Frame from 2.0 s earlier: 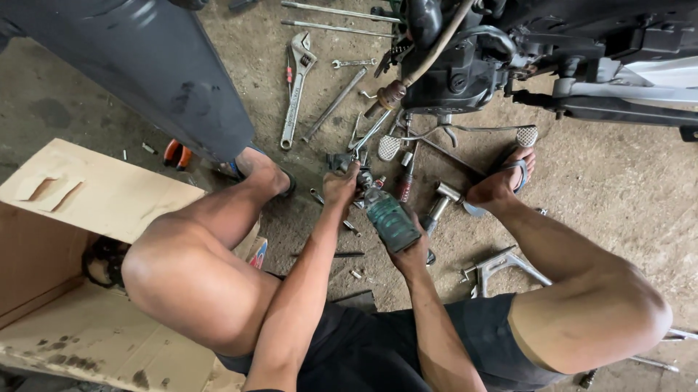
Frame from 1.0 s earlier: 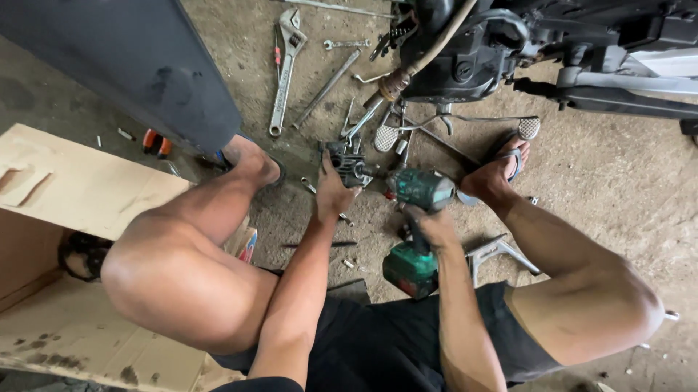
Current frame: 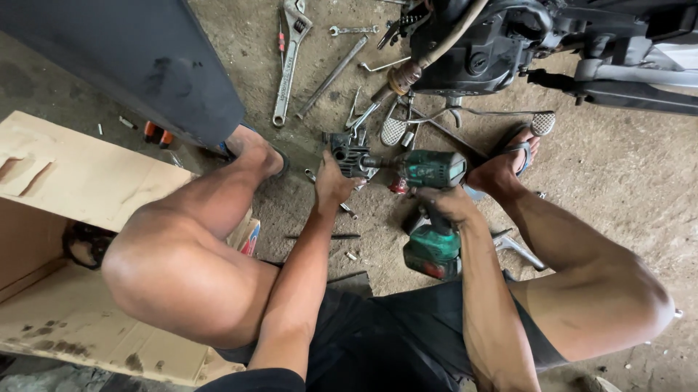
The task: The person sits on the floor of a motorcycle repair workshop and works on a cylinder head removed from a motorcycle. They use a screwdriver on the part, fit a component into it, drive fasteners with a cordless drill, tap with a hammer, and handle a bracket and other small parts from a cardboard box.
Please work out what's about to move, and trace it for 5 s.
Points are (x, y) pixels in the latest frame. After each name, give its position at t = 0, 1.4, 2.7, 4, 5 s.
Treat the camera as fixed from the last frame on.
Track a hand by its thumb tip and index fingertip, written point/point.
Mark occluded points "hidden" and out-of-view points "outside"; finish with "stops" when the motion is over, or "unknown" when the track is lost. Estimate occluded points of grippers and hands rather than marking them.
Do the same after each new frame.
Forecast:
left hand: (362, 181)/(328, 153) (367, 175)/(327, 143) (354, 184)/(352, 145) stops
right hand: (419, 188)/(421, 190) (414, 190)/(411, 192) (405, 195)/(410, 198) (411, 185)/(415, 175) (411, 189)/(415, 194)

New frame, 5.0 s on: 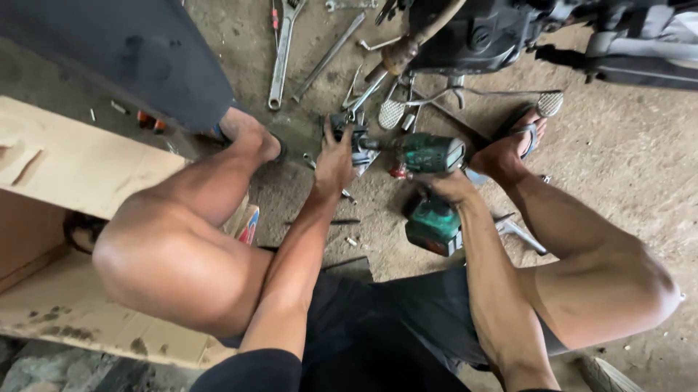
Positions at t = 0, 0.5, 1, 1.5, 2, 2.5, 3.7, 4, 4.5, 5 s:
green cordless impact drill: (430, 183) (435, 183) (436, 178) (436, 185) (438, 166) (416, 155) (396, 149) stops
black finned cylinder head: (349, 140) (351, 139) (350, 135) (348, 137) (348, 138) (338, 139) (369, 187) (380, 195) (381, 198) (385, 197)
left hand: (357, 169)/(350, 127) (357, 168)/(349, 126) (358, 167)/(348, 124) (356, 166)/(348, 123) (348, 167)/(347, 122) (350, 166)/(325, 127) (364, 192)/(359, 147) (363, 183)/(350, 147) (383, 176)/(369, 153) (377, 165)/(365, 158)
right hand: (413, 174)/(416, 179) (408, 171)/(414, 172) (414, 171)/(417, 174) (416, 175)/(419, 172) (410, 164)/(438, 145) (397, 165)/(425, 129) (407, 183)/(402, 177) (401, 194)/(388, 200) (396, 192)/(383, 197) (399, 190)/(385, 192)

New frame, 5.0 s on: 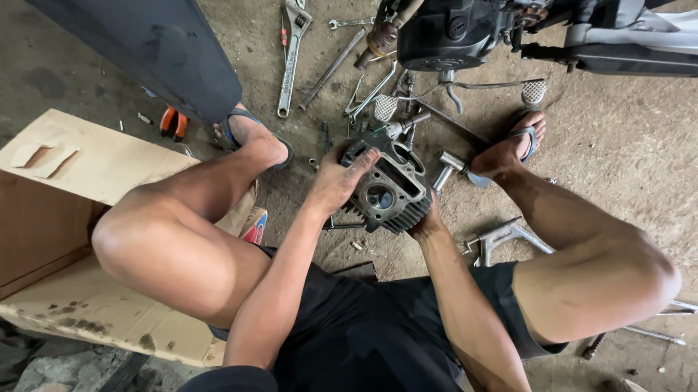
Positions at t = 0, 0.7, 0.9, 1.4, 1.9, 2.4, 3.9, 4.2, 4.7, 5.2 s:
black finned cylinder head: (385, 187) (381, 181) (363, 183) (331, 191) (330, 194) (366, 187) (355, 147) (358, 143) (352, 137) (358, 140)
left hand: (374, 152)/(365, 151) (356, 136)/(357, 145) (313, 132)/(354, 137) (318, 124)/(344, 130) (310, 135)/(337, 130) (324, 136)/(366, 132) (346, 152)/(346, 161) (350, 154)/(337, 144) (345, 143)/(323, 127) (351, 151)/(330, 136)
right hand: (398, 182)/(386, 186) (414, 177)/(402, 179) (408, 172)/(391, 184) (376, 209)/(363, 198) (388, 200)/(376, 195) (367, 206)/(384, 168) (374, 150)/(371, 150) (356, 167)/(381, 137) (385, 139)/(386, 130) (381, 140)/(381, 129)

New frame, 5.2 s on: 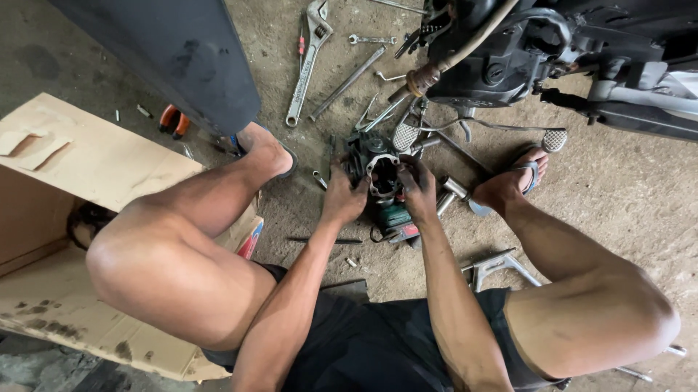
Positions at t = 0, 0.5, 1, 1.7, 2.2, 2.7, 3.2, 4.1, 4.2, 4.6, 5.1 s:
black finned cylinder head: (374, 167) (377, 177) (369, 164) (347, 135) (343, 135) (337, 118) (338, 133) (341, 159) stops
left hand: (367, 179)/(346, 159) (368, 183)/(349, 160) (362, 168)/(342, 154) (331, 138)/(324, 116) (329, 145)/(322, 128) (348, 117)/(337, 100) (238, 335)/(233, 299) (216, 308)/(215, 299) (218, 306)/(216, 297) (202, 319)/(199, 313) (241, 276)/(238, 269)
right hand: (398, 169)/(398, 157) (395, 175)/(399, 163) (378, 172)/(385, 153) (359, 149)/(367, 123) (355, 143)/(365, 123) (347, 138)/(349, 120) (297, 134)/(276, 103) (172, 311)/(160, 297) (183, 311)/(173, 297) (214, 292)/(211, 281) (208, 294)/(204, 282)

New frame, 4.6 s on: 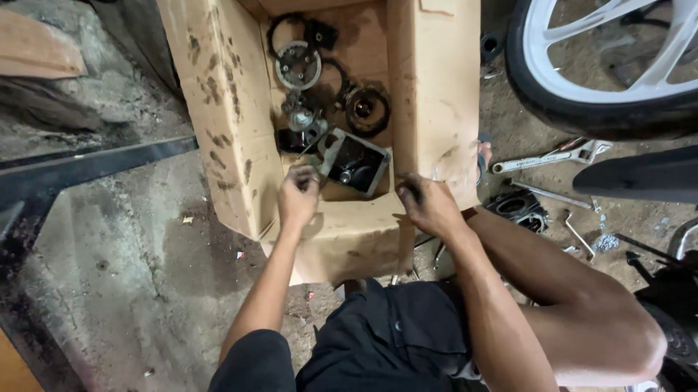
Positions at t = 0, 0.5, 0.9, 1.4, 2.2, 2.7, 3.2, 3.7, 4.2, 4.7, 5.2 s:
dark metal cover plate: hidden hidden hidden hidden hidden hidden (314, 144) (313, 172) (315, 186) stops
left hand: (315, 180)/(313, 171) (341, 178)/(340, 169) (355, 175)/(355, 169) (328, 161)/(322, 156) (354, 173)/(343, 142) (349, 154)/(351, 143) (309, 158)/(303, 147) (305, 178)/(303, 169) (304, 190)/(303, 185) (334, 157)/(331, 163) (318, 166)/(314, 162)

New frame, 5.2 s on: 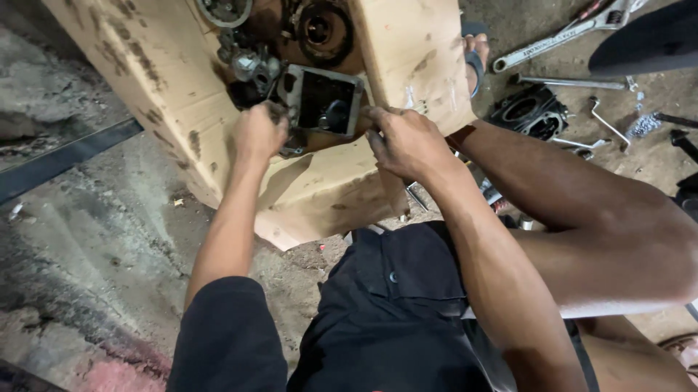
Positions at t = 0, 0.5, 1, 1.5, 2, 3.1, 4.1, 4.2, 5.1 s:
cut-open grey plastic oil jug: (323, 100) (323, 100) (325, 99) (319, 106) (312, 111) (299, 119) (306, 109) (306, 109) (312, 133)
handful of small metal engine parts: hidden hidden hidden hidden hidden (354, 146) (398, 121) (403, 119) (643, 299)
left hand: (283, 122)/(280, 119) (284, 143)/(271, 142) (301, 120)/(279, 109) (291, 131)/(270, 106) (290, 147)/(263, 114) (281, 154)/(251, 123) (289, 138)/(264, 119) (291, 137)/(268, 119) (271, 106)/(254, 97)
right hand: (374, 137)/(368, 121) (374, 137)/(369, 122) (374, 137)/(368, 118) (354, 143)/(347, 124) (329, 136)/(339, 129) (348, 116)/(338, 108) (399, 99)/(384, 81) (407, 96)/(393, 76) (663, 304)/(673, 289)

